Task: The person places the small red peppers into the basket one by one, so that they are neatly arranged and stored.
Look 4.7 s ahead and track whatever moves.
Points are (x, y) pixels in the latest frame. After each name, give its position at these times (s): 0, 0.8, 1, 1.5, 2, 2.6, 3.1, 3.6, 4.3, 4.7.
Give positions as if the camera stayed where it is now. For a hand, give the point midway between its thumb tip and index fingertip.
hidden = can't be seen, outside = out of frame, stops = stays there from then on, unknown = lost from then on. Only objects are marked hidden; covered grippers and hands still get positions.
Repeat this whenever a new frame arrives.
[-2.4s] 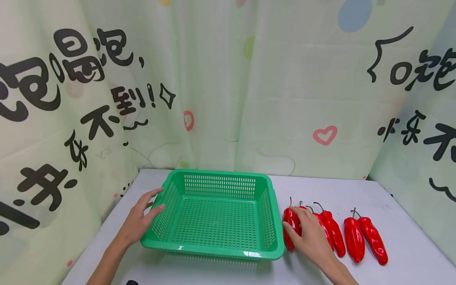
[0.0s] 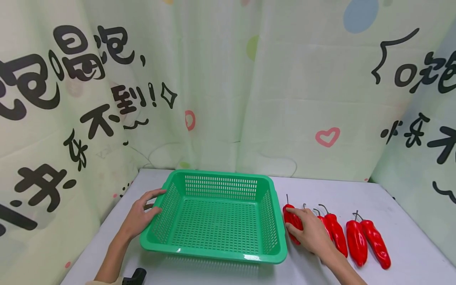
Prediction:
small red pepper: (292, 222) (294, 217) (294, 213) (295, 206) (286, 199) (272, 195) (262, 190) (253, 190) (237, 190) (230, 190)
right hand: (292, 217) (293, 210) (295, 207) (295, 198) (286, 192) (273, 187) (262, 184) (253, 184) (239, 183) (233, 184)

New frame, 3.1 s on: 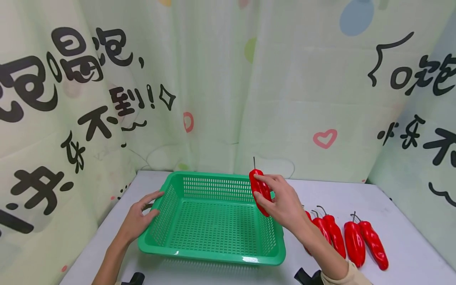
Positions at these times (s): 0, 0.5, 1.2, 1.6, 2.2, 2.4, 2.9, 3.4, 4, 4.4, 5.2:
small red pepper: (260, 192) (251, 191) (236, 191) (229, 191) (215, 193) (212, 192) (207, 192) (201, 192) (197, 192) (194, 194) (190, 200)
right hand: (260, 185) (251, 185) (237, 184) (231, 185) (217, 186) (215, 185) (209, 185) (203, 185) (200, 186) (196, 189) (192, 197)

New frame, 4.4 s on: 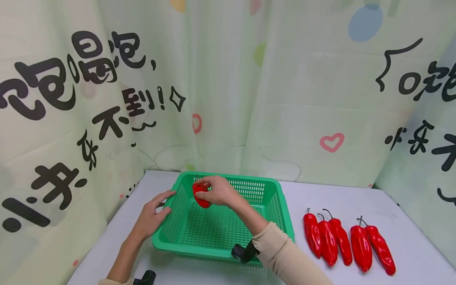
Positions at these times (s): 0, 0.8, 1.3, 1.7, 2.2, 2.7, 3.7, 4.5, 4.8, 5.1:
small red pepper: (202, 194) (197, 200) (195, 202) (196, 207) (186, 228) stops
right hand: (204, 189) (199, 197) (197, 198) (198, 202) (197, 206) (197, 198) (202, 189) (206, 193) (212, 197) (219, 199)

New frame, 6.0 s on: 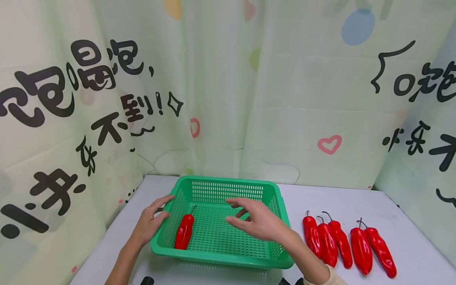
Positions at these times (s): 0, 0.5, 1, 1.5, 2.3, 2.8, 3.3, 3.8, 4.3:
right hand: (232, 209) (243, 209) (252, 208) (264, 207) (281, 204) (292, 205) (298, 208) (303, 213) (306, 217)

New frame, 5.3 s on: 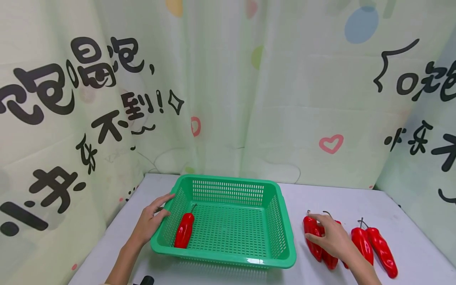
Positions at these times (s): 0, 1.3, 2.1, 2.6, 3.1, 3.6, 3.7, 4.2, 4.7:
small red pepper: (312, 237) (307, 237) (307, 230) (308, 226) (308, 220) (305, 212) (305, 209) (302, 204) (293, 201)
right hand: (311, 225) (308, 228) (310, 222) (310, 218) (309, 211) (307, 203) (307, 202) (304, 197) (296, 193)

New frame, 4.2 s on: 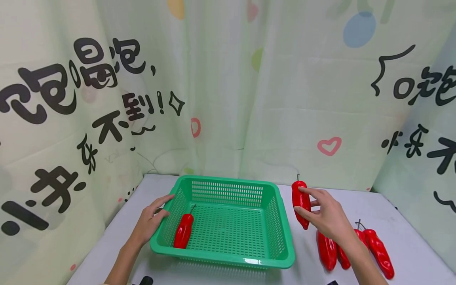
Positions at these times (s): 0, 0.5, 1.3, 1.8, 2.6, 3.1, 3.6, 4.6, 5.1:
small red pepper: (301, 204) (292, 201) (279, 194) (268, 191) (251, 190) (242, 193) (235, 196) (221, 208) (213, 211)
right hand: (303, 198) (295, 195) (281, 189) (270, 185) (254, 185) (245, 189) (237, 191) (222, 204) (215, 206)

